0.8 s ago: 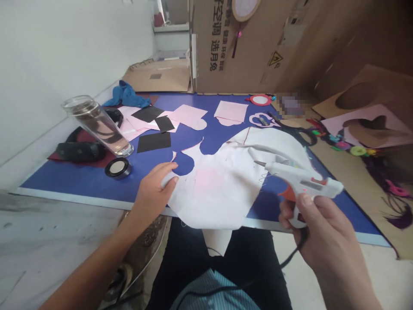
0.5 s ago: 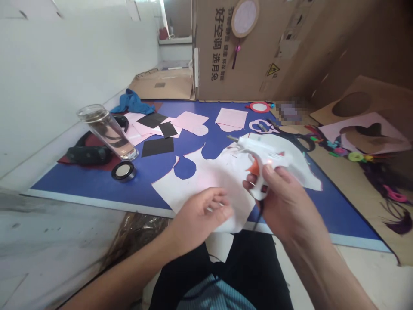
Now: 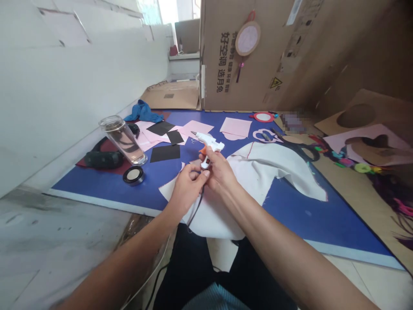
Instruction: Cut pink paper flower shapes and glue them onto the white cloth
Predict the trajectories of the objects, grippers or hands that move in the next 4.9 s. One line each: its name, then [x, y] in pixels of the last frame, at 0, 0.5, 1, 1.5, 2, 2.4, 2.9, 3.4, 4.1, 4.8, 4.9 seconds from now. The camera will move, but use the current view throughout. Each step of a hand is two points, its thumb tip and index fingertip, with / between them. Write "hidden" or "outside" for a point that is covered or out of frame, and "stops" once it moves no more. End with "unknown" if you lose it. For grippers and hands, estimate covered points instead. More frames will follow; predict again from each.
white hot glue gun: [208, 145] [192, 143] stops
white cloth with cut-outs: [244, 183] [244, 183] [239, 182] [248, 184] [253, 185] [252, 181] stops
left hand: [210, 172]/[203, 173] [185, 156]/[186, 149] [179, 156]/[177, 148] [216, 213]/[221, 204] [207, 207]/[206, 195] [219, 206]/[219, 203] [226, 209]/[225, 205] [227, 209]/[226, 202] [227, 210]/[226, 203] [218, 196]/[220, 196] [218, 197]/[220, 196]
right hand: [204, 141]/[208, 150] [187, 135]/[188, 137] [250, 158]/[244, 157] [253, 163]/[242, 154] [247, 167]/[237, 158] [235, 185]/[222, 177] [231, 190]/[219, 182] [228, 191]/[217, 183] [229, 190]/[218, 183] [231, 187]/[221, 179] [231, 187]/[221, 179]

